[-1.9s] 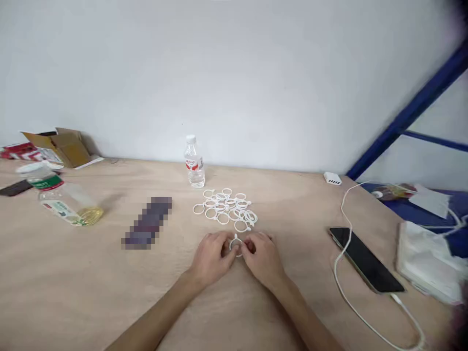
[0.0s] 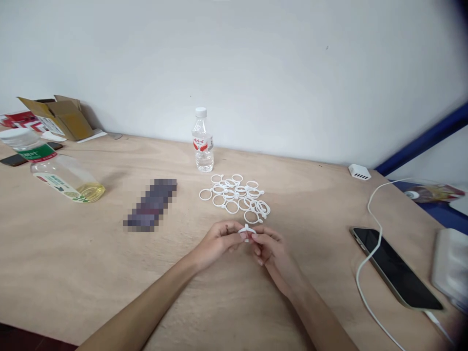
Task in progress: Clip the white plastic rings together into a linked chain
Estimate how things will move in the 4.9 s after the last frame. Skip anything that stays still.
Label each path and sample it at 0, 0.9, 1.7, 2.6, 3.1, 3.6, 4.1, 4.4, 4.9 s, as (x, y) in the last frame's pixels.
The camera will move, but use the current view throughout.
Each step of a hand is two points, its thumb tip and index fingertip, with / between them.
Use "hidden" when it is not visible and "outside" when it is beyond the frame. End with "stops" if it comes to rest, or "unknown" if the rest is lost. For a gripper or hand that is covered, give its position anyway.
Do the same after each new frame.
white plastic ring: (247, 234) (260, 231) (271, 229) (249, 234) (252, 242) (251, 249) (254, 257) (259, 283) (244, 231)
white plastic ring: (251, 217) hidden (251, 226) (243, 230) (245, 243) (248, 249) (252, 260) (258, 288) (241, 234)
left hand: (251, 235)/(248, 239) (251, 224)/(253, 228) (246, 221)/(252, 221) (238, 221)/(235, 235) (244, 236)/(250, 235) (249, 246)/(245, 249) (250, 262)/(244, 254) (249, 309)/(246, 294) (245, 236)/(245, 240)
right hand: (252, 234)/(249, 236) (265, 225)/(260, 229) (266, 221)/(267, 218) (252, 231)/(244, 237) (253, 240)/(247, 249) (263, 240)/(259, 255) (262, 250)/(262, 264) (275, 292)/(272, 302) (274, 223)/(262, 210)

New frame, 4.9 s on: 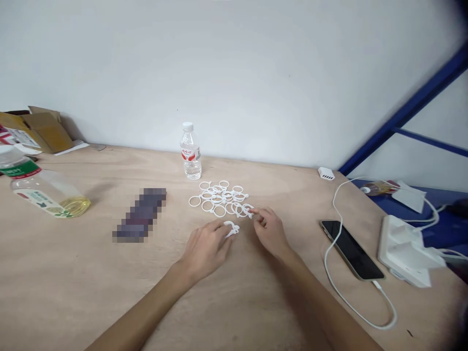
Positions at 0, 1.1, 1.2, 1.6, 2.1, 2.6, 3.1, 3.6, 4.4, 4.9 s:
white plastic ring: (230, 229) (241, 250) stops
white plastic ring: (227, 232) (238, 255) stops
linked white plastic rings: (247, 211) (256, 222) (257, 222) (252, 223) (252, 223) (264, 227) stops
white plastic ring: hidden (251, 235) (252, 238) (262, 248) (262, 248) (262, 248) (265, 248) (259, 230) (278, 318) (255, 249)
white plastic ring: hidden hidden hidden hidden hidden (237, 207) (239, 207) (249, 231) (259, 319) (247, 250)
left hand: (232, 235)/(232, 239) (256, 220)/(260, 229) (254, 222)/(259, 226) (255, 222)/(254, 228) (249, 236)/(254, 229) (238, 239)/(242, 244) (241, 213)/(245, 214) (243, 223)/(240, 227) (260, 342)/(248, 342) (243, 238)/(245, 249)
right hand: (257, 223)/(247, 212) (263, 222)/(259, 228) (264, 224)/(260, 229) (258, 222)/(256, 224) (256, 224)/(262, 236) (267, 237)/(261, 226) (271, 240)/(268, 242) (257, 227)/(254, 226) (274, 345)/(282, 323) (252, 259)/(259, 265)

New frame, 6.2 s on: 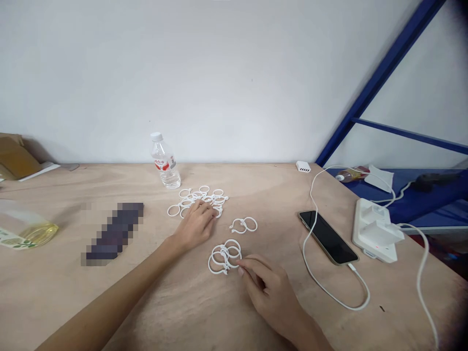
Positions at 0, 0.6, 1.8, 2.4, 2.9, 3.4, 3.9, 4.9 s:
white plastic ring pair: (215, 211) (217, 209) (178, 318) (207, 299) (207, 257) (222, 247) (222, 248) hidden
white plastic ring pair: hidden hidden (168, 213) (168, 213) (168, 213) (172, 211) (171, 211) (199, 262)
left hand: (214, 218)/(218, 219) (220, 214)/(222, 216) (187, 283)/(186, 311) (214, 294)/(215, 309) (210, 253)/(213, 257) (193, 219)/(192, 221) (177, 214)/(174, 213) (201, 251)/(212, 271)
right hand: (246, 269)/(234, 264) (241, 274)/(228, 274) (196, 302)/(199, 309) (213, 287)/(217, 294) (215, 247)/(221, 260) (223, 253)/(218, 246) (228, 277)/(222, 272) (215, 254)/(204, 261)

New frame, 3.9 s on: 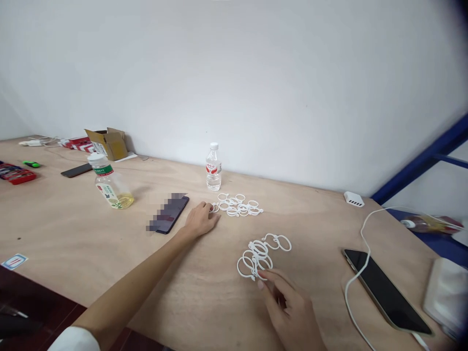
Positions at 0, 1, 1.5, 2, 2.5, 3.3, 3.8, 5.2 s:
white plastic ring pair: (213, 209) (244, 256) (242, 267) (248, 256) (251, 259) (250, 267) hidden hidden
white plastic ring pair: hidden hidden (231, 208) (231, 208) (234, 210) (247, 240) (247, 244) (253, 253)
left hand: (217, 213)/(214, 211) (244, 247)/(250, 269) (255, 268)/(246, 286) (239, 237)/(231, 262) (236, 215)/(237, 216) (245, 231)/(244, 245) (244, 238)/(250, 251) (226, 209)/(229, 211)
right hand: (263, 281)/(257, 276) (253, 256)/(241, 259) (247, 281)/(249, 285) (254, 263)/(263, 273) (254, 259)/(245, 264) (252, 239)/(248, 230) (250, 245)/(250, 263) (256, 260)/(250, 250)

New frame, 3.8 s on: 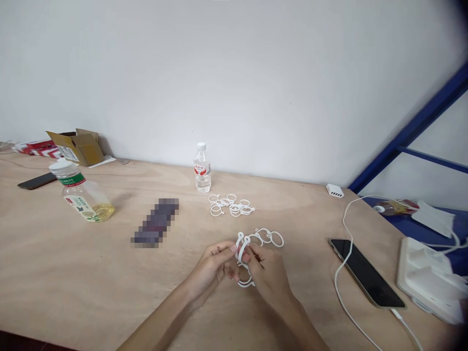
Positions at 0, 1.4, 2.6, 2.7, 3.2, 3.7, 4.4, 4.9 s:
white plastic ring pair: (242, 249) (249, 257) hidden hidden hidden hidden hidden hidden
white plastic ring pair: (216, 210) (217, 208) (250, 262) (247, 271) (260, 275) (272, 293) hidden hidden
white plastic ring pair: hidden hidden (237, 208) (237, 208) (235, 208) (255, 252) (252, 259) (265, 321)
left hand: (239, 243)/(246, 255) (217, 212)/(221, 213) (245, 233)/(247, 236) (239, 224)/(239, 216) (239, 215)/(239, 217) (252, 252)/(252, 260) (254, 260)/(255, 273) (247, 295)/(237, 324)
right hand: (245, 248)/(246, 267) (252, 263)/(245, 253) (245, 270)/(255, 284) (243, 270)/(244, 282) (253, 269)/(245, 267) (255, 247)/(247, 257) (251, 260)/(246, 265) (287, 341)/(274, 322)

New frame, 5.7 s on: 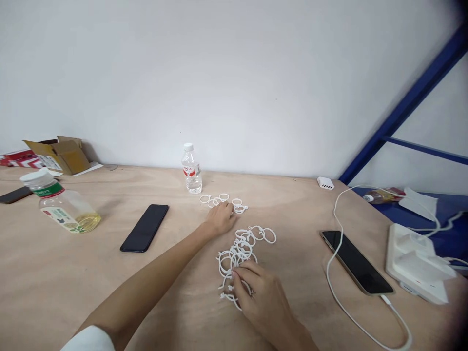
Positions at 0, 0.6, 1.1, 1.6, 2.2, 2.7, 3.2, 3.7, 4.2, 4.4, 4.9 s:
white plastic ring pair: (237, 281) (247, 300) (243, 311) stops
white plastic ring pair: (238, 209) (247, 206) (262, 223) (254, 246) (253, 273) (249, 259) (259, 279) (267, 301) hidden hidden hidden
white plastic ring pair: hidden hidden hidden (242, 215) (242, 215) (242, 215) (244, 211) (252, 215) (246, 253) (239, 261) (233, 253)
left hand: (237, 214)/(234, 212) (245, 210)/(244, 212) (258, 223)/(253, 228) (250, 248)/(256, 262) (244, 263)/(247, 288) (243, 235)/(244, 245) (245, 211)/(245, 213) (250, 217)/(250, 221) (249, 247)/(248, 269) (244, 249)/(238, 275) (223, 238)/(212, 266)
right hand: (237, 273)/(229, 284) (250, 282)/(237, 277) (268, 250)/(267, 235) (257, 245)/(254, 269) (258, 290)/(258, 284) (249, 265)/(252, 274) (257, 277)/(244, 265) (273, 264)/(262, 252) (254, 256)/(242, 240) (242, 258)/(231, 249) (246, 261)/(252, 274)

